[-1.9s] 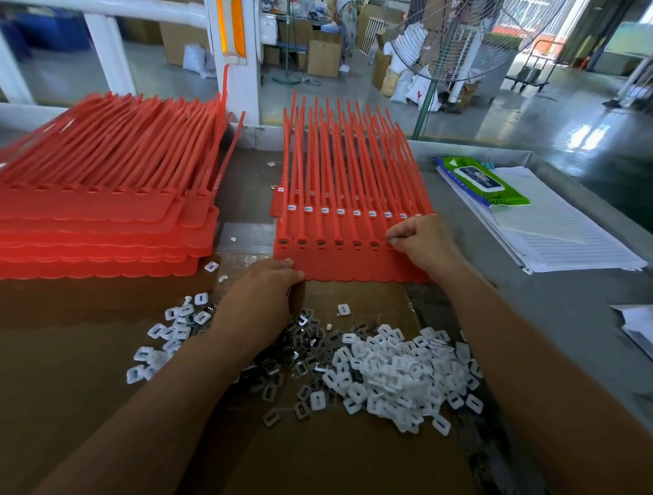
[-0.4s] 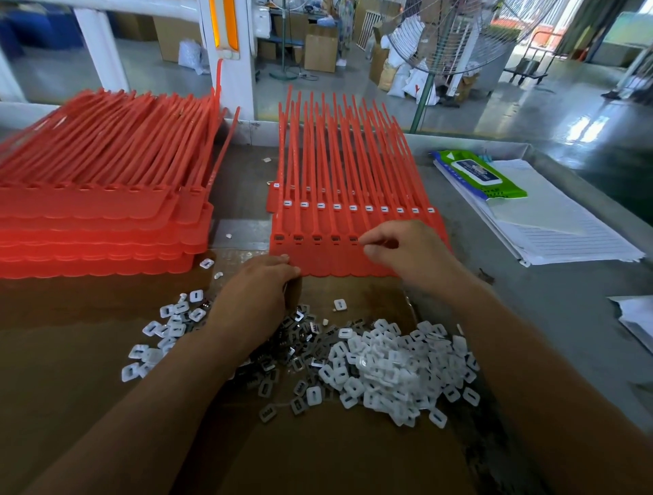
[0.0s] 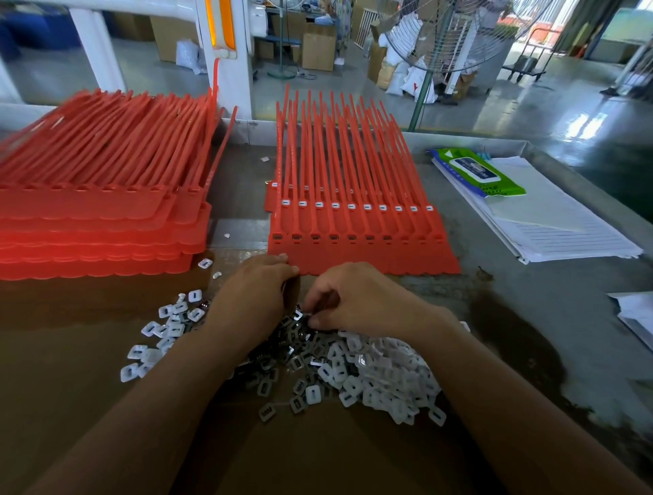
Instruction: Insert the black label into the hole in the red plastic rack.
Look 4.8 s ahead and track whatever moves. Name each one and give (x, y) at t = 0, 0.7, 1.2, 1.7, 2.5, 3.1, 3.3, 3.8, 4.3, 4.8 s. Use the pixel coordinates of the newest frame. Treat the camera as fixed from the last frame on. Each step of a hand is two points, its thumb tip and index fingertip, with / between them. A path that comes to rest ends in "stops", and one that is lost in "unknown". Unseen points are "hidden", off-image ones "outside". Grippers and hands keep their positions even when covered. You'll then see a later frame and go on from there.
black label: (305, 315) (322, 294) (393, 242) (407, 232) stops
right hand: (302, 321)/(294, 308) (315, 298)/(318, 295) (391, 242)/(389, 240) (402, 229)/(396, 232) (403, 232)/(399, 231) (406, 231)/(397, 229) (405, 228)/(398, 223) (310, 308)/(304, 301) (298, 318)/(295, 310) (304, 314)/(301, 306)

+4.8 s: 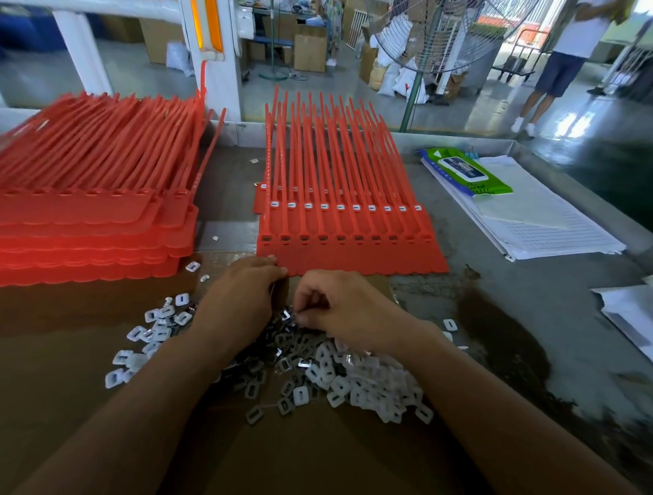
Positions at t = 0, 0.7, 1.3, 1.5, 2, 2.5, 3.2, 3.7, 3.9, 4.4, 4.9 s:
black label: (295, 315) (310, 306) (307, 318) (305, 318) (304, 311) (407, 231) (412, 236) stops
right hand: (292, 316)/(288, 308) (309, 302)/(305, 303) (307, 317)/(296, 315) (300, 314)/(295, 314) (303, 310)/(302, 309) (407, 228)/(398, 230) (413, 227)/(406, 232) (407, 235)/(407, 231) (408, 235)/(407, 231) (402, 219)/(397, 216) (302, 322)/(293, 317)

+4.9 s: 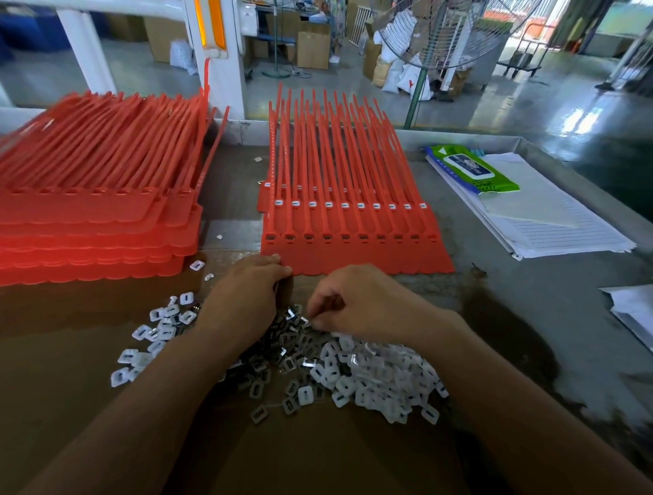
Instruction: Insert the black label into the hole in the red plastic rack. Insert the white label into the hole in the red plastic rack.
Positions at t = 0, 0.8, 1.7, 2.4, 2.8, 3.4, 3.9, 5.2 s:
black label: hidden (326, 282) (401, 228) (432, 233) stops
right hand: (306, 320)/(298, 316) (323, 285)/(317, 282) (397, 225)/(397, 218) (433, 231)/(425, 227) (433, 234)/(426, 233) (430, 238)/(428, 232) (426, 213)/(423, 205) (318, 285)/(316, 286)

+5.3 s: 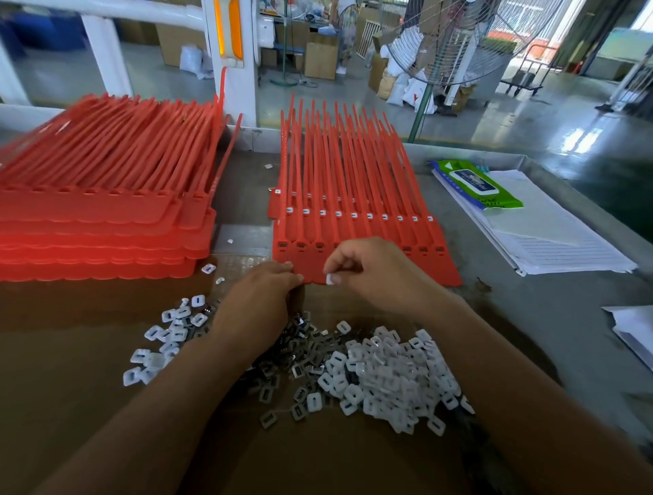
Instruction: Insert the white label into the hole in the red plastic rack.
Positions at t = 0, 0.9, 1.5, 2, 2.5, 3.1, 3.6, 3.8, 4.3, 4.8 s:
white label: (331, 279) (281, 244) stops
white label: hidden hidden hidden hidden hidden (367, 345) (370, 311) (367, 303) (322, 250) (302, 243)
right hand: (323, 277)/(320, 277) (281, 239)/(275, 243) (282, 237)/(284, 230) (287, 239)/(283, 233) (339, 311)/(337, 308) (357, 348)/(357, 340) (364, 304)/(356, 306) (360, 298)/(355, 304) (318, 245)/(310, 243) (301, 237)/(294, 237)

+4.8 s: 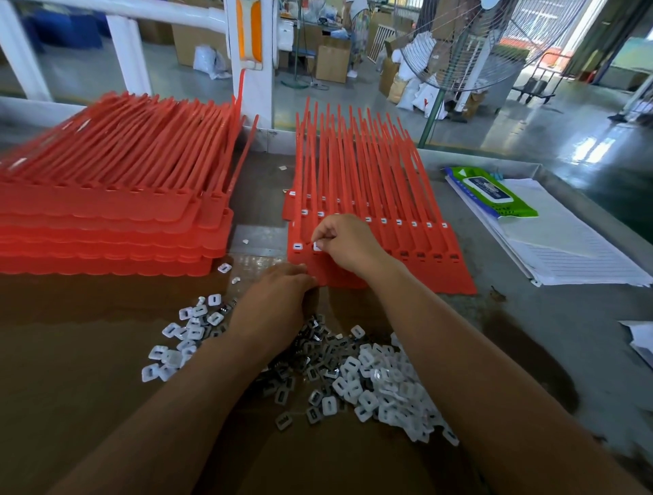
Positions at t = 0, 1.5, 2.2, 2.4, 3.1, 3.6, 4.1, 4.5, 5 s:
white label: hidden hidden hidden hidden (369, 350) (377, 330) (355, 256) (334, 248) (334, 248)
right hand: (316, 240)/(309, 240) (313, 241)/(316, 239) (360, 349)/(358, 339) (356, 356)/(359, 345) (363, 355)/(365, 347) (371, 326)/(370, 327) (351, 252)/(352, 255) (332, 240)/(328, 247) (332, 242)/(329, 247)

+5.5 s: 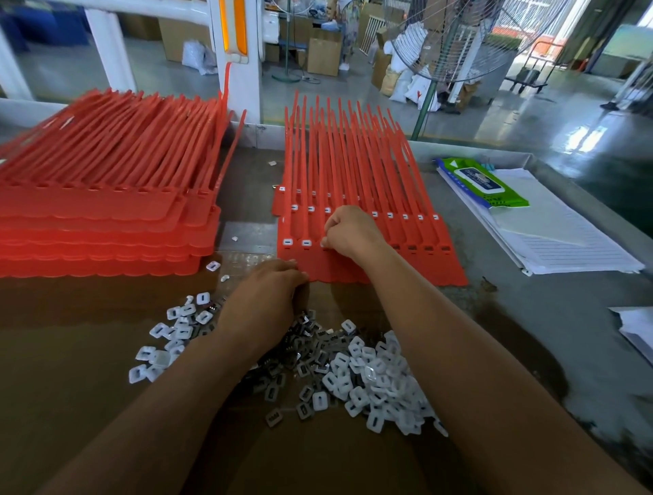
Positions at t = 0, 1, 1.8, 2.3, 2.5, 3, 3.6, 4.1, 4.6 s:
white label: hidden hidden (362, 331) (363, 331) (364, 329) (366, 306) (343, 242) stops
left hand: (284, 289)/(307, 274) (283, 281)/(307, 261) (284, 280)/(306, 259) (285, 280)/(308, 260) stops
right hand: (323, 236)/(323, 237) (347, 346)/(337, 336) (355, 323)/(356, 324) (354, 320)/(350, 330) (357, 319)/(353, 326) (359, 306)/(356, 301) (341, 237)/(336, 238) (338, 242)/(336, 243) (336, 244)/(338, 238)

